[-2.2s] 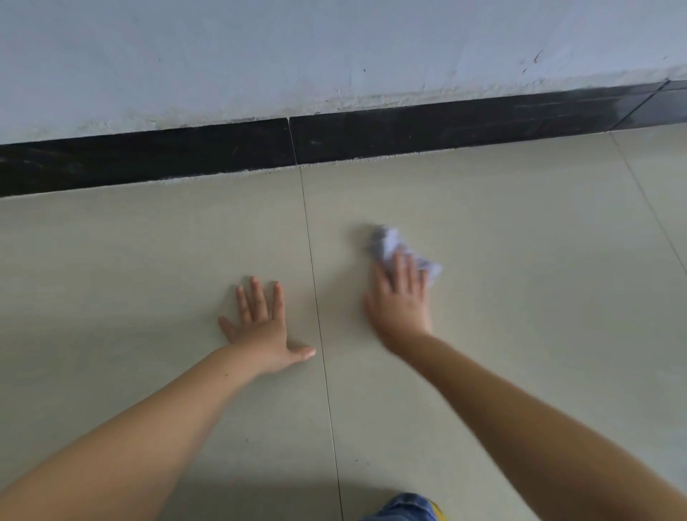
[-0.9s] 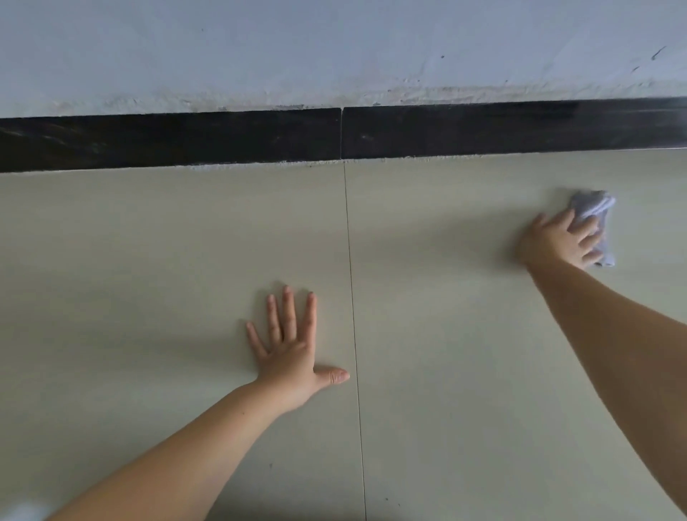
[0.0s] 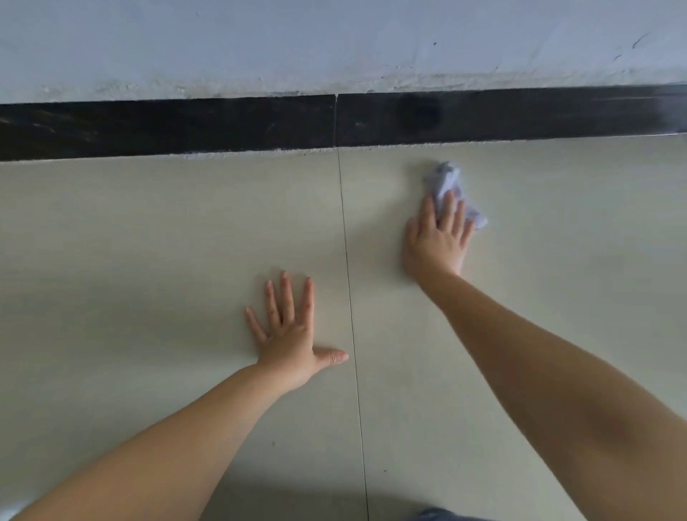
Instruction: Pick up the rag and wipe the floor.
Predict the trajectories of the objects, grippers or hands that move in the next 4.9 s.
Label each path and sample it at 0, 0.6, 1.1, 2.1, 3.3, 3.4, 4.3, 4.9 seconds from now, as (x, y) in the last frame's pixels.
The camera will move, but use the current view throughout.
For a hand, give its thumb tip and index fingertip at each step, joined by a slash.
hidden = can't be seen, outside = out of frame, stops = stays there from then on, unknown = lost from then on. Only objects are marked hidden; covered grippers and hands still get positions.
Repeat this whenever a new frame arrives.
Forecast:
pale lavender rag: (453, 197) (539, 220) (224, 385) (600, 227) (388, 227) (461, 206) outside outside
left hand: (349, 347)/(302, 276) (240, 300)/(226, 274) (153, 286)/(139, 263) (382, 306)/(344, 255) (387, 326)/(355, 253) (385, 328)/(354, 254) (473, 320)/(432, 292) (526, 314)/(480, 277)
right hand: (417, 219)/(432, 194) (491, 218)/(510, 206) (243, 437)/(226, 409) (564, 246)/(579, 223) (392, 253)/(381, 219) (460, 230)/(451, 194) outside outside/(685, 209)

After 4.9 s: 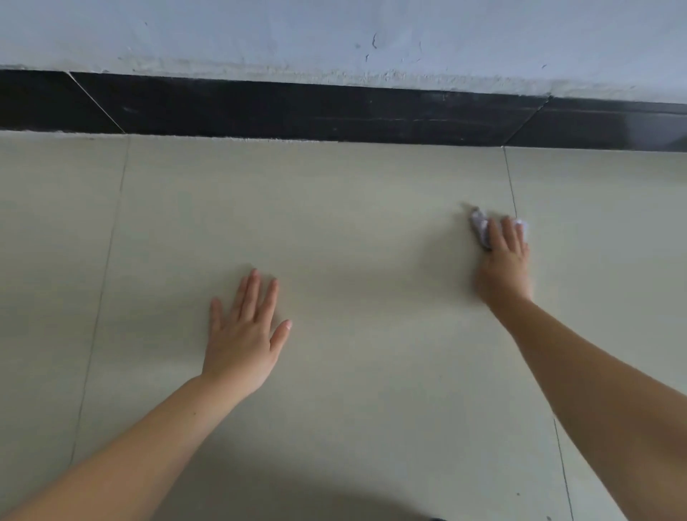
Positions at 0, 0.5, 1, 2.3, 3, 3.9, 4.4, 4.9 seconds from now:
pale lavender rag: (498, 230) (328, 347) (381, 332) (398, 209) (536, 204) (358, 281) (622, 322) (626, 345)
left hand: (286, 320)/(270, 280) (274, 314)/(269, 276) (254, 311)/(249, 284) (200, 327)/(174, 300) (306, 257)/(286, 222) (309, 271)/(293, 241) (330, 280)/(314, 256) (441, 286)/(428, 252)
right hand: (498, 262)/(494, 223) (320, 383)/(305, 353) (356, 355)/(361, 321) (359, 215)/(374, 188) (497, 192)/(521, 180) (335, 312)/(327, 281) (583, 310)/(609, 288) (601, 359)/(594, 324)

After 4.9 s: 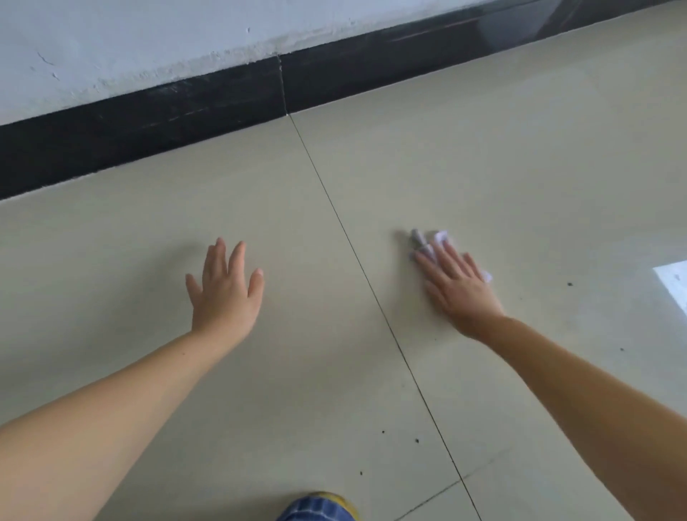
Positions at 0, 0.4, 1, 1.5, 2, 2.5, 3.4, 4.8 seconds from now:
pale lavender rag: (444, 255) (316, 292) (377, 167) (515, 120) (387, 116) (314, 178) (482, 174) (530, 208)
left hand: (255, 269)/(238, 242) (284, 209)/(267, 187) (341, 256)/(286, 192) (341, 257)/(283, 191) (343, 256)/(286, 191) (339, 247)/(291, 198) (347, 225)/(329, 190) (350, 215)/(333, 190)
right hand: (428, 276)/(419, 247) (316, 327)/(297, 304) (351, 184)/(352, 163) (486, 112)/(505, 103) (373, 133)/(366, 116) (294, 196)/(291, 182) (466, 193)/(460, 169) (515, 227)/(506, 198)

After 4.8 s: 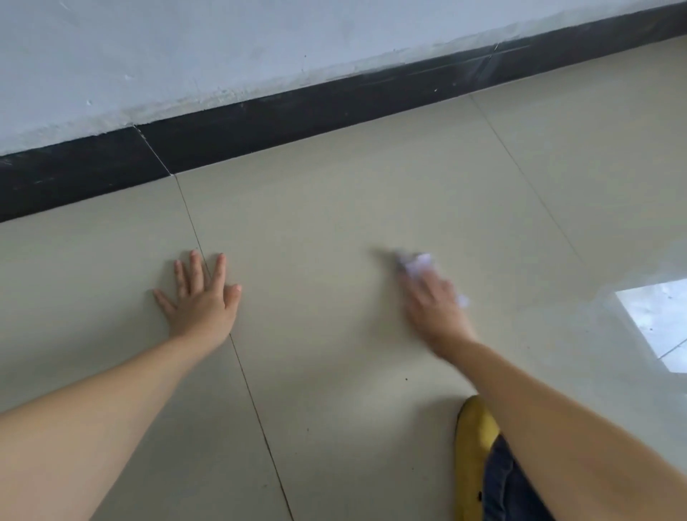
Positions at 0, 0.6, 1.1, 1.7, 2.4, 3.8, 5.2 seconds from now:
pale lavender rag: (427, 277) (324, 214) (244, 215) (472, 144) (491, 208) (539, 215) (457, 218)
left hand: (234, 284)/(220, 255) (245, 282)/(212, 264) (300, 293)/(233, 287) (317, 296)/(235, 302) (320, 293)/(238, 296) (449, 239)/(389, 218) (432, 232)/(397, 221)
right hand: (412, 296)/(406, 265) (326, 240)/(305, 221) (230, 244)/(215, 217) (442, 148)/(453, 134) (460, 223)/(468, 199) (518, 235)/(514, 214) (483, 233)/(453, 235)

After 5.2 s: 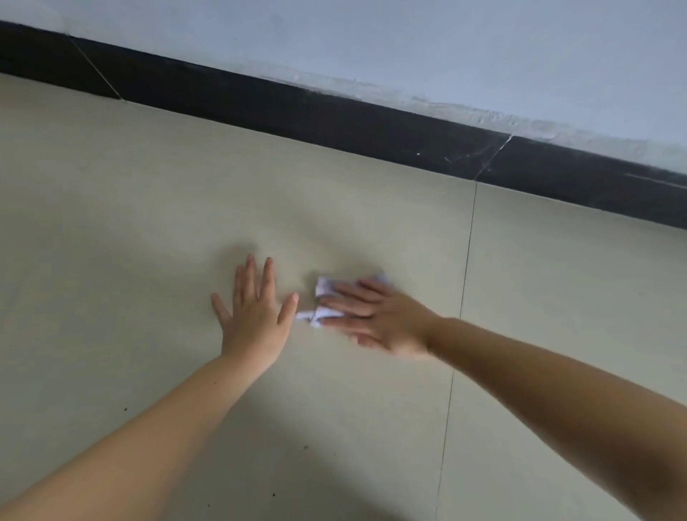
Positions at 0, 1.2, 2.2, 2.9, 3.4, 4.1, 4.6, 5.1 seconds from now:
pale lavender rag: (341, 299) (520, 257) (490, 355) (429, 385) (594, 318) (465, 369) (436, 384) hidden
left hand: (292, 292)/(266, 256) (366, 315)/(373, 274) (354, 315)/(364, 272) (348, 308)/(368, 270) (271, 305)/(291, 264) (277, 290)/(284, 260) (219, 375)/(250, 348) unknown
right hand: (352, 334)/(327, 314) (497, 275)/(499, 239) (448, 368)/(459, 332) (389, 418)/(392, 372) (543, 328)/(568, 287) (488, 428)/(436, 359) (504, 439)/(422, 364) unknown

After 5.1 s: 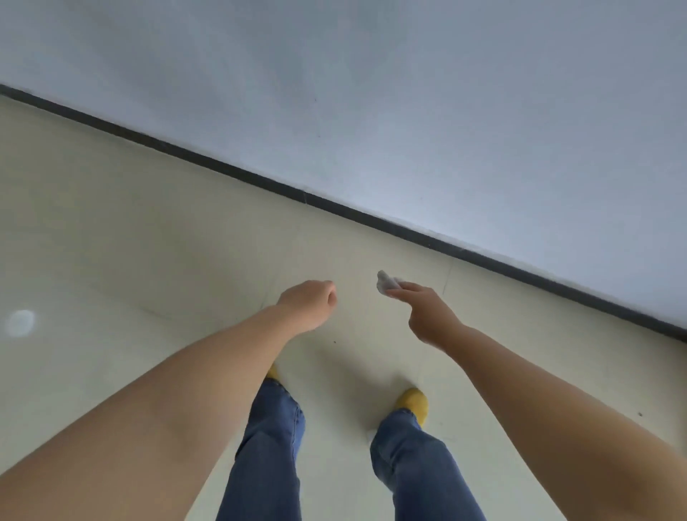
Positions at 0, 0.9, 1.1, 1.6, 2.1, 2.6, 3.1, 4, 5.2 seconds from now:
pale lavender rag: (388, 283) outside outside outside outside outside outside outside outside
left hand: (327, 290)/(326, 301) outside outside outside outside outside outside outside outside
right hand: (429, 311)/(385, 283) outside outside outside outside outside outside outside outside

